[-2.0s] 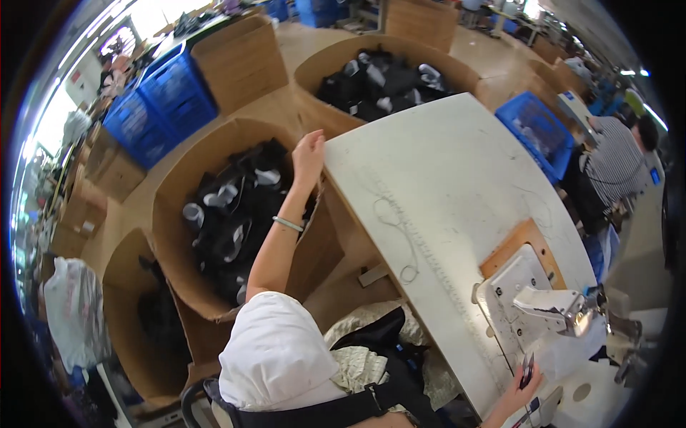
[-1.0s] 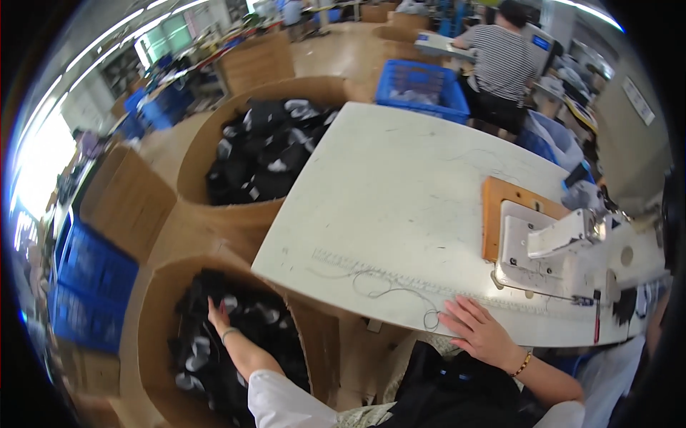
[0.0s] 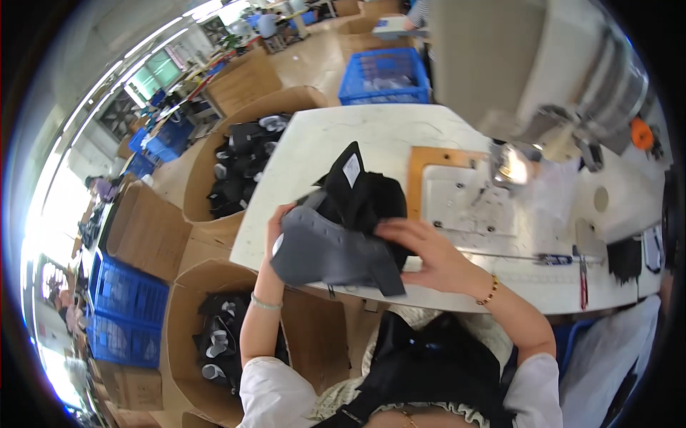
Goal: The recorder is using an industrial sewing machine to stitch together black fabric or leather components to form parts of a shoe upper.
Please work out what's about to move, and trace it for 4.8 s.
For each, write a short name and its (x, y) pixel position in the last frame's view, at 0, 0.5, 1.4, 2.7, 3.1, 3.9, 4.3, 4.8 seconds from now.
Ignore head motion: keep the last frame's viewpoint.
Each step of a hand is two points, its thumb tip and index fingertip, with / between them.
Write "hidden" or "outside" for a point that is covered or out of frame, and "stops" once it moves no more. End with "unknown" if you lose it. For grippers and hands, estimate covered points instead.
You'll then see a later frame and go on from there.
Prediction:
black and gray shoe upper: (343, 233) (391, 209) (404, 223) (388, 136) (383, 131) (457, 168) (457, 172) (465, 181)
left hand: (287, 207)/(295, 203) (408, 268)/(439, 213) (388, 229)/(379, 194) (391, 180)/(388, 145) (436, 147)/(442, 131) (446, 148)/(452, 130) (454, 150)/(462, 129) (462, 153)/(452, 160)
right hand: (400, 277)/(385, 233) (420, 264)/(413, 242) (440, 254)/(438, 232) (423, 187)/(419, 176) (518, 175)/(521, 163) (508, 157)/(511, 149) (508, 156)/(511, 142) (526, 159)/(526, 152)

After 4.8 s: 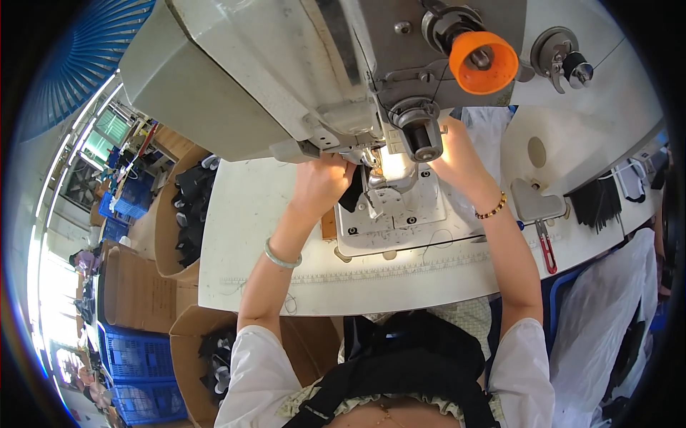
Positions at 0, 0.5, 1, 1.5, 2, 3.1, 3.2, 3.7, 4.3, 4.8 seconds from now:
black and gray shoe upper: (352, 188) (353, 167) (354, 178) (352, 178) (353, 184) (370, 178) (374, 182) (379, 188) stops
left hand: (347, 157)/(337, 170) (344, 164)/(338, 172) (332, 170)/(341, 160) (329, 168)/(337, 164) (329, 177)/(339, 166) (336, 183)/(347, 172) (339, 189)/(350, 179) (352, 199)/(356, 188) stops
right hand: (414, 141)/(411, 134) (420, 160)/(408, 147) (429, 169)/(412, 155) (421, 160)/(414, 147) (420, 171)/(405, 159) (415, 180)/(399, 163) (418, 183)/(401, 167) (428, 192)/(402, 177) (433, 194)/(402, 184) (428, 198)/(413, 187)

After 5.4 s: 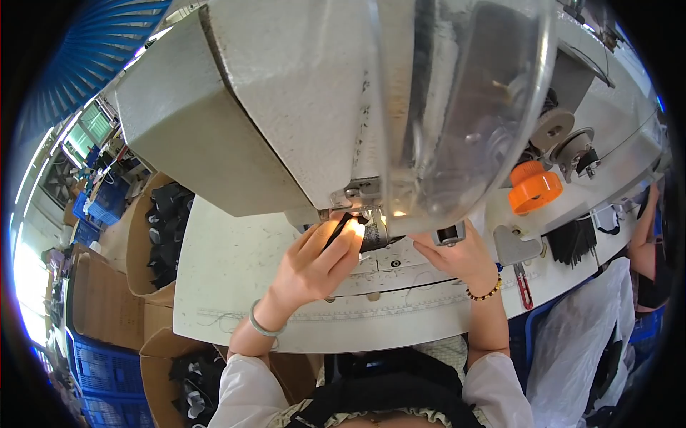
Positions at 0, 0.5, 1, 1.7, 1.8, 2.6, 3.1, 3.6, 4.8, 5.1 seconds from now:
black and gray shoe upper: (372, 235) (365, 235) (362, 225) (354, 225) (356, 227) (344, 228) (342, 207) (345, 209) (372, 244) (368, 245)
left hand: (345, 248)/(352, 238) (340, 238)/(352, 231) (329, 234)/(349, 224) (334, 224)/(346, 216) (334, 225)/(348, 220) (329, 200)/(334, 190) (326, 197)/(327, 184) (335, 195)/(335, 184) (337, 245)/(356, 229) (338, 245)/(356, 229)
right hand: (418, 244)/(408, 232) (418, 235)/(417, 224) (413, 231)/(415, 218) (414, 228)/(411, 213) (415, 232)/(410, 218) (409, 199)/(430, 157) (389, 172)/(395, 169) (409, 187)/(417, 185) (422, 227)/(412, 214) (423, 240)/(419, 206)

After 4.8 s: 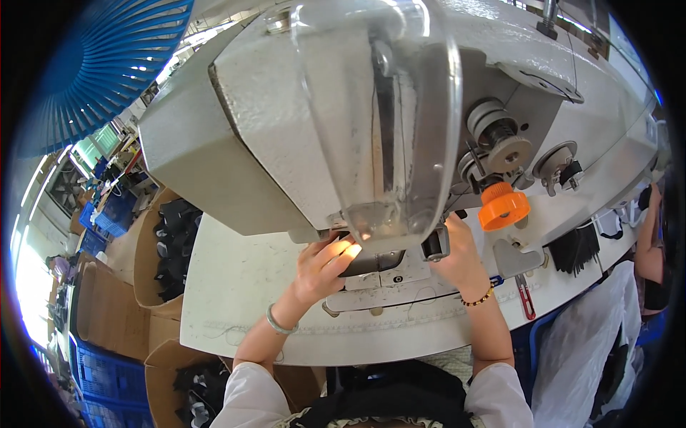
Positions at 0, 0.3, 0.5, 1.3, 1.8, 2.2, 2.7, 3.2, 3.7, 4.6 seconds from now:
black and gray shoe upper: (372, 261) (368, 262) (369, 260) (370, 262) (373, 258) (369, 260) (372, 253) (370, 252) (368, 249) (368, 247)
left hand: (339, 262)/(356, 247) (340, 262)/(357, 246) (340, 263)/(354, 246) (341, 263)/(355, 248) (344, 259)/(358, 247) (340, 260)/(358, 246) (339, 256)/(356, 242) (337, 257)/(358, 242) (335, 253)/(356, 238) (336, 249)/(354, 237)
right hand: (419, 244)/(410, 231) (422, 256)/(416, 224) (422, 249)/(412, 235) (420, 246)/(418, 242) (425, 243)/(422, 239) (419, 250)/(414, 230) (421, 242)/(416, 239) (421, 244)/(418, 243) (416, 253)/(404, 248) (397, 262)/(400, 249)

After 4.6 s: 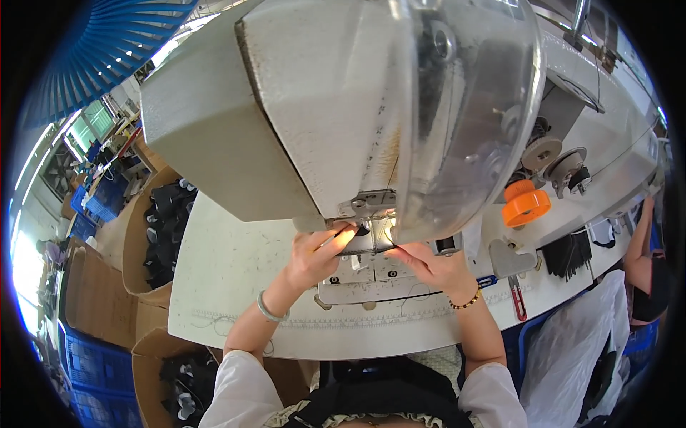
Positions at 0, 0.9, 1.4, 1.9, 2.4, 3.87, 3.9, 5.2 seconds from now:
black and gray shoe upper: (367, 239) (366, 235) (359, 237) (353, 229) (348, 228) (250, 262) (252, 276) (351, 358)
blue-handled thread snips: (486, 281) (486, 281) (486, 281) (486, 281) (486, 281) (486, 281) (481, 295) (432, 309)
left hand: (333, 240)/(352, 228) (333, 239)/(350, 227) (334, 241)/(353, 232) (333, 235)/(345, 224) (336, 233)/(345, 221) (205, 227)/(195, 234) (203, 233)/(191, 245) (361, 295)/(363, 289)
right hand: (395, 256)/(399, 243) (396, 250)/(397, 233) (407, 252)/(404, 243) (407, 249)/(401, 229) (408, 244)/(402, 221) (470, 302)/(464, 281) (476, 302)/(471, 282) (420, 297)/(419, 272)

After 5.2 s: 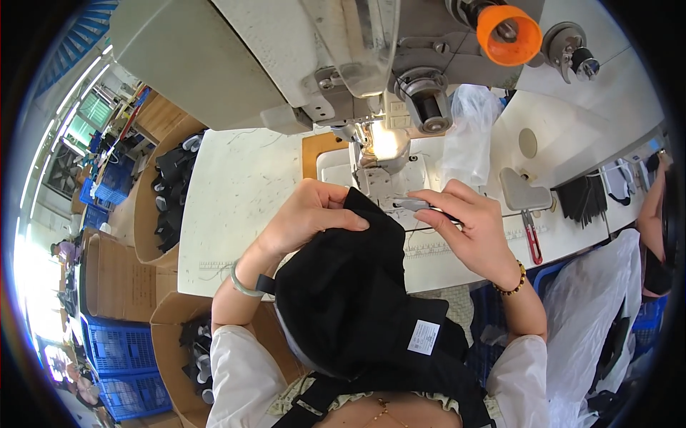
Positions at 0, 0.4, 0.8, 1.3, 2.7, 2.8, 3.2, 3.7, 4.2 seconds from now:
black and gray shoe upper: (352, 294) (352, 286) (348, 286) (352, 279) (354, 276) (354, 276) (355, 276) (335, 258) (170, 197)
blue-handled thread snips: (423, 207) (406, 219) (406, 194) (385, 202) (300, 223) (300, 224) (312, 211) (397, 217) (431, 217)
left hand: (359, 222)/(362, 216) (360, 217)/(368, 213) (354, 217)/(360, 213) (312, 241)/(320, 217) (309, 238)/(321, 222) (309, 239)/(321, 222) (308, 235)/(318, 224) (270, 219)/(278, 215) (179, 268)/(187, 261)
right hand: (425, 222)/(421, 193) (414, 231)/(407, 202) (411, 211)/(414, 186) (367, 218)/(389, 190) (340, 237)/(332, 211) (340, 237)/(333, 211) (339, 223)/(345, 196) (423, 220)/(429, 191) (440, 216)/(442, 192)

